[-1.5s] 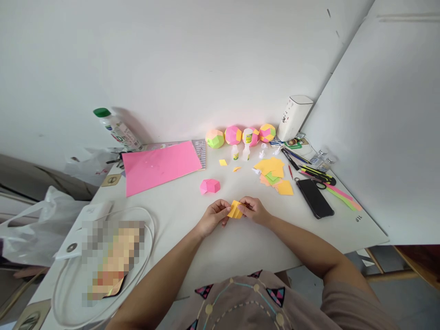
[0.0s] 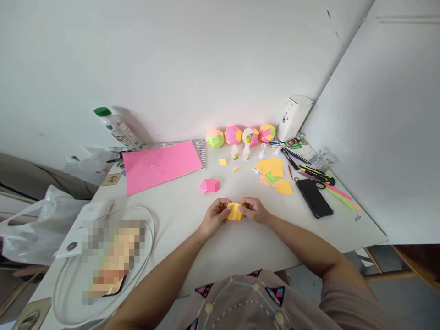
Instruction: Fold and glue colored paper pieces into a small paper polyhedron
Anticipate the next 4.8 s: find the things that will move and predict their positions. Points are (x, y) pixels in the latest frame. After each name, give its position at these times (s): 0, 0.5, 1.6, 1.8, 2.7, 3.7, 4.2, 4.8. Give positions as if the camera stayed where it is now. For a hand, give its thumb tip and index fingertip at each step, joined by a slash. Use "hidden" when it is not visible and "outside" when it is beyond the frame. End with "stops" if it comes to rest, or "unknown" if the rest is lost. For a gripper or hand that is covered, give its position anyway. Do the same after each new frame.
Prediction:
right hand: (238, 208)/(241, 211) (239, 206)/(241, 209) (238, 206)/(239, 206) (238, 206)/(239, 203) (239, 204)/(241, 206) (236, 209)/(233, 207) (237, 208)/(235, 210) (237, 207)/(236, 209)

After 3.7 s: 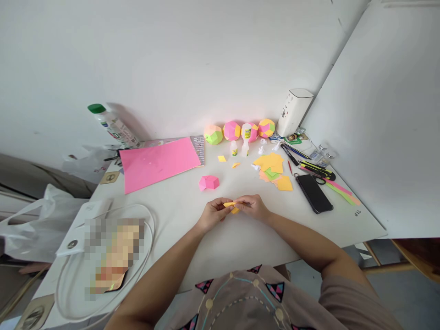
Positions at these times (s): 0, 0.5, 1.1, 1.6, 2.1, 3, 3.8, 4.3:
left hand: (234, 207)/(233, 204) (232, 205)/(230, 206) (227, 201)/(226, 206) (232, 205)/(230, 208) (228, 202)/(226, 206) (229, 203)/(226, 206) (224, 197)/(222, 199) (225, 198)/(221, 199)
right hand: (235, 205)/(232, 204) (236, 205)/(234, 206) (236, 203)/(236, 206) (236, 205)/(235, 208) (236, 204)/(237, 207) (240, 201)/(242, 203) (239, 198)/(241, 199) (236, 204)/(236, 203)

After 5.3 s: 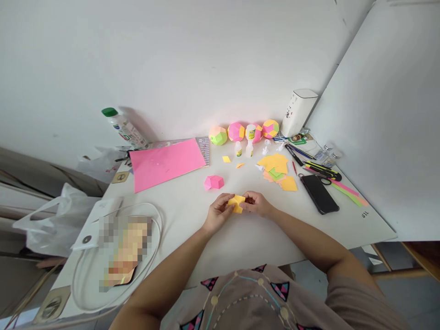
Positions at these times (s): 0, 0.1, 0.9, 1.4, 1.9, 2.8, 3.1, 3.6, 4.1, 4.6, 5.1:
left hand: (235, 206)/(235, 196) (236, 206)/(236, 196) (237, 207)/(240, 201) (238, 207)/(241, 204) (238, 207)/(241, 207) (238, 207)/(239, 208) (238, 207)/(239, 208) (237, 205)/(237, 207) (236, 204)/(236, 206) stops
right hand: (240, 205)/(243, 204) (240, 204)/(244, 205) (242, 201)/(246, 203) (241, 203)/(244, 199) (241, 203)/(243, 203) (246, 196)/(244, 202) (242, 202)/(242, 204) stops

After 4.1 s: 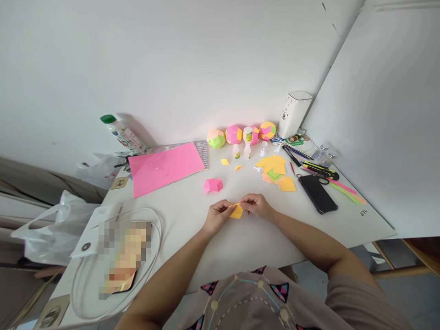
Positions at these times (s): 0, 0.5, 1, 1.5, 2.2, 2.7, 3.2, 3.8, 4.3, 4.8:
left hand: (235, 206)/(235, 209) (236, 207)/(232, 210) (234, 206)/(232, 208) (238, 210)/(234, 213) (232, 204)/(229, 208) (228, 200)/(228, 207) (235, 207)/(239, 203) (237, 208)/(243, 204) (239, 211)/(241, 208) (239, 211)/(236, 212)

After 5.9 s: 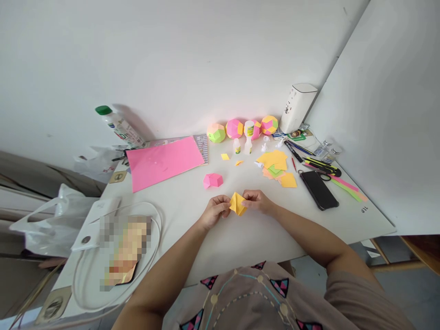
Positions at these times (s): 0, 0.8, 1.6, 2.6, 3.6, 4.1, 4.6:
left hand: (231, 204)/(229, 205) (231, 203)/(228, 205) (234, 203)/(232, 207) (237, 203)/(232, 208) (233, 198)/(232, 201) (236, 205)/(234, 198) (235, 204)/(236, 195)

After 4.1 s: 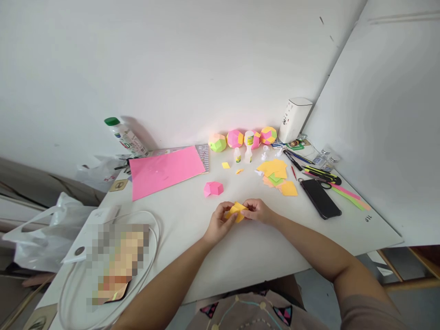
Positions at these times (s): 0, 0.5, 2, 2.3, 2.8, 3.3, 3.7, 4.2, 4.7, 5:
left hand: (236, 213)/(234, 206) (235, 212)/(236, 203) (238, 213)/(240, 210) (238, 213)/(243, 211) (239, 213)/(243, 212) (239, 214)/(242, 219) (239, 215)/(240, 221) (239, 216)/(240, 222) (239, 215)/(237, 221) (238, 213)/(236, 215)
right hand: (241, 212)/(245, 213) (241, 210)/(245, 210) (241, 208)/(240, 206) (241, 208)/(239, 207) (241, 208)/(240, 208) (241, 210)/(242, 210) (241, 211)/(242, 210) (241, 211)/(243, 211) (242, 208)/(240, 209) (243, 205)/(243, 207)

